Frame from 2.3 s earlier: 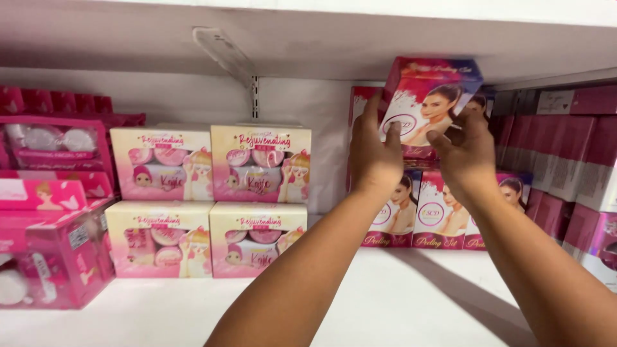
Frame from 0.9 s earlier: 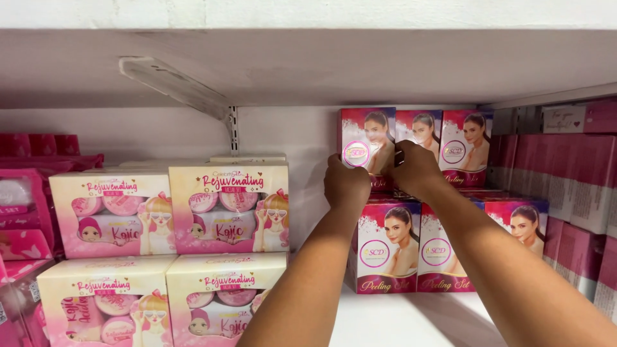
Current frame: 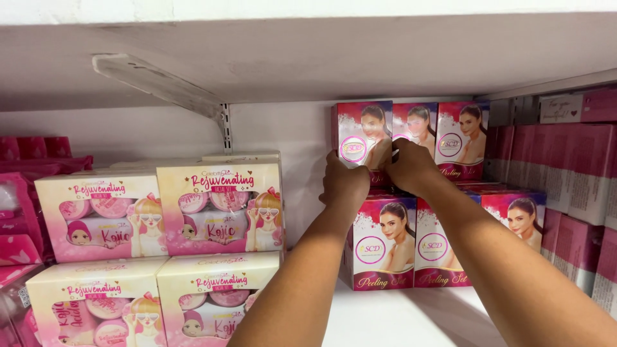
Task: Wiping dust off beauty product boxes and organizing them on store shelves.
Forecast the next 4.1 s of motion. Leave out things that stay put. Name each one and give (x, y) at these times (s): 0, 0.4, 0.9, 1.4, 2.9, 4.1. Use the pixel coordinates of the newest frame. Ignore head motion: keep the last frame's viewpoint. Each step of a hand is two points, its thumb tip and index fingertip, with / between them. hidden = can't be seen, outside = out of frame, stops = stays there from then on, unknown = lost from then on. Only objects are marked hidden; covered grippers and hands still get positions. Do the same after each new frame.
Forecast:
pink and blue SCD Peeling Set box: (364, 141) (364, 137) (357, 158) stops
left hand: (360, 172)/(332, 150) (372, 160)/(329, 151) (381, 180)/(349, 149) (323, 316)/(288, 248) outside outside
right hand: (385, 163)/(391, 150) (378, 169)/(397, 151) (389, 203)/(392, 164) (347, 335)/(363, 268) outside outside

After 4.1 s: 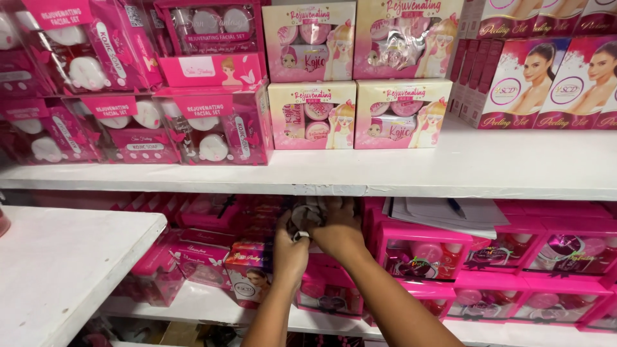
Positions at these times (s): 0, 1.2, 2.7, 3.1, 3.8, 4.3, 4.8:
pink and blue SCD Peeling Set box: (314, 238) (303, 256) (316, 295) (310, 277) (313, 244) (306, 248) (316, 291)
beige cleaning cloth: (308, 216) (335, 257) (305, 245) (332, 228) (304, 290) (310, 269) (314, 242)
left hand: (306, 236)/(293, 209) (283, 255)/(316, 249) (295, 273)/(301, 258) (287, 265)/(302, 258) (296, 257)/(301, 242) (284, 265)/(293, 250) (297, 271)/(306, 280)
right hand: (305, 226)/(334, 191) (360, 273)/(361, 250) (320, 247)/(318, 202) (347, 235)/(353, 206) (325, 299)/(336, 258) (328, 276)/(336, 231) (326, 236)/(330, 212)

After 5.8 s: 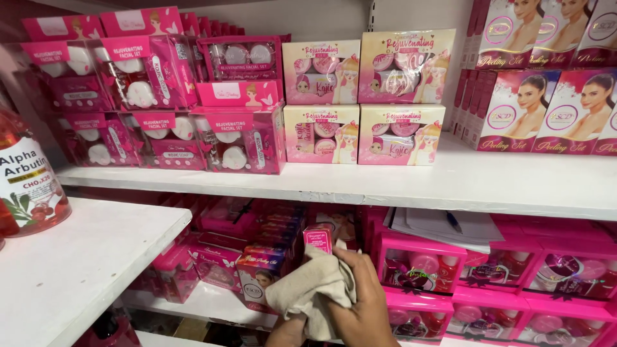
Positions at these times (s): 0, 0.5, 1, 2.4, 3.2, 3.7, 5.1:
pink and blue SCD Peeling Set box: (319, 255) (295, 256) (303, 275) (288, 253) (318, 271) (361, 254) outside
beige cleaning cloth: (314, 291) (307, 280) (295, 266) hidden hidden hidden hidden
left hand: (316, 275)/(305, 243) (279, 275)/(305, 264) (285, 278)/(295, 264) (258, 237)/(282, 231) (281, 250)/(297, 258) (313, 261)/(309, 234) (610, 49)/(592, 15)
right hand: (322, 292)/(337, 253) (325, 289)/(334, 254) (309, 266)/(303, 231) (324, 246)/(327, 209) (339, 262)/(343, 240) (393, 256)/(406, 224) outside

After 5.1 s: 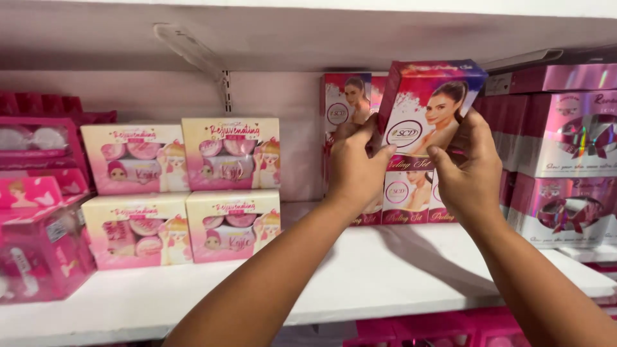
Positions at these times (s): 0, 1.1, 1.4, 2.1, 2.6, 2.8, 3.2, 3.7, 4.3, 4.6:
pink and blue SCD Peeling Set box: (427, 111) (407, 112) (407, 113) (400, 114) (395, 114) (395, 112) (395, 113) (395, 114) (388, 117) (388, 117)
left hand: (395, 148)/(379, 119) (385, 138)/(383, 120) (370, 121)/(356, 92) (346, 142)/(323, 120) (345, 142)/(326, 121) (351, 143)/(322, 119) (359, 143)/(321, 112) (360, 138)/(326, 106) (367, 138)/(342, 108) (359, 168)/(338, 131)
right hand: (430, 147)/(455, 108) (423, 133)/(434, 105) (403, 145)/(435, 103) (388, 140)/(416, 129) (389, 145)/(429, 102) (389, 143)/(427, 101) (394, 143)/(409, 115) (389, 139)/(409, 114) (369, 145)/(401, 104) (361, 169)/(386, 127)

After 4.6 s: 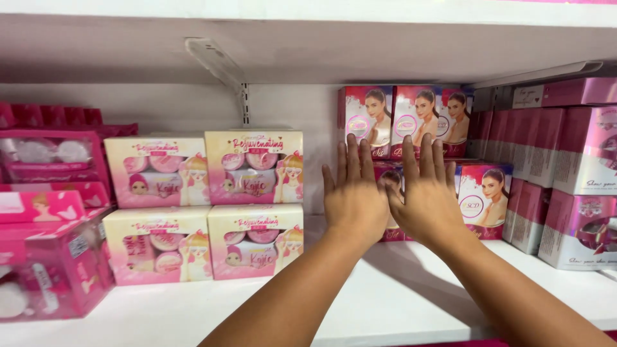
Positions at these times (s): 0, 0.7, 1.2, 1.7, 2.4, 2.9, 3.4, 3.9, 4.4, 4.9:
left hand: (382, 182)/(359, 141) (313, 274)/(295, 213) outside/(142, 316) outside outside outside outside outside outside outside
right hand: (384, 183)/(412, 137) (315, 281)/(337, 212) outside/(204, 317) outside outside outside outside outside outside outside

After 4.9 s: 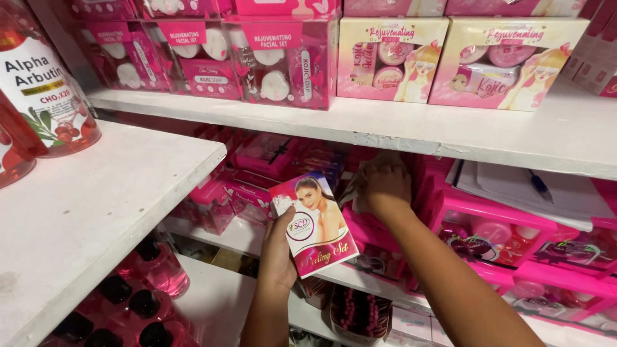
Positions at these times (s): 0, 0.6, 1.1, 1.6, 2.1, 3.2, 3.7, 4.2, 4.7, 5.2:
pink and blue SCD Peeling Set box: (314, 224) (320, 234) (332, 225) (357, 275) (339, 234) (316, 206) (315, 216) (308, 212) (324, 210) (332, 205)
beige cleaning cloth: (364, 183) (350, 206) (356, 227) (378, 234) (377, 223) (335, 259) (356, 220) (326, 253) (375, 170) (375, 168)
left hand: (287, 210)/(295, 202) (302, 211)/(328, 205) (310, 206)/(310, 200) (339, 220)/(331, 218) (307, 204)/(322, 205) (310, 220)/(325, 195) (280, 205)/(312, 191) (279, 205)/(315, 189) (295, 193)/(316, 178) (326, 190)/(325, 171)
right hand: (359, 188)/(369, 166) (333, 256)/(331, 220) (339, 272)/(345, 235) (371, 214)/(374, 197) (387, 223)/(390, 208) (339, 262)/(342, 232) (358, 219)/(356, 207) (325, 276)/(340, 238) (388, 174)/(408, 160) (373, 173)/(384, 162)

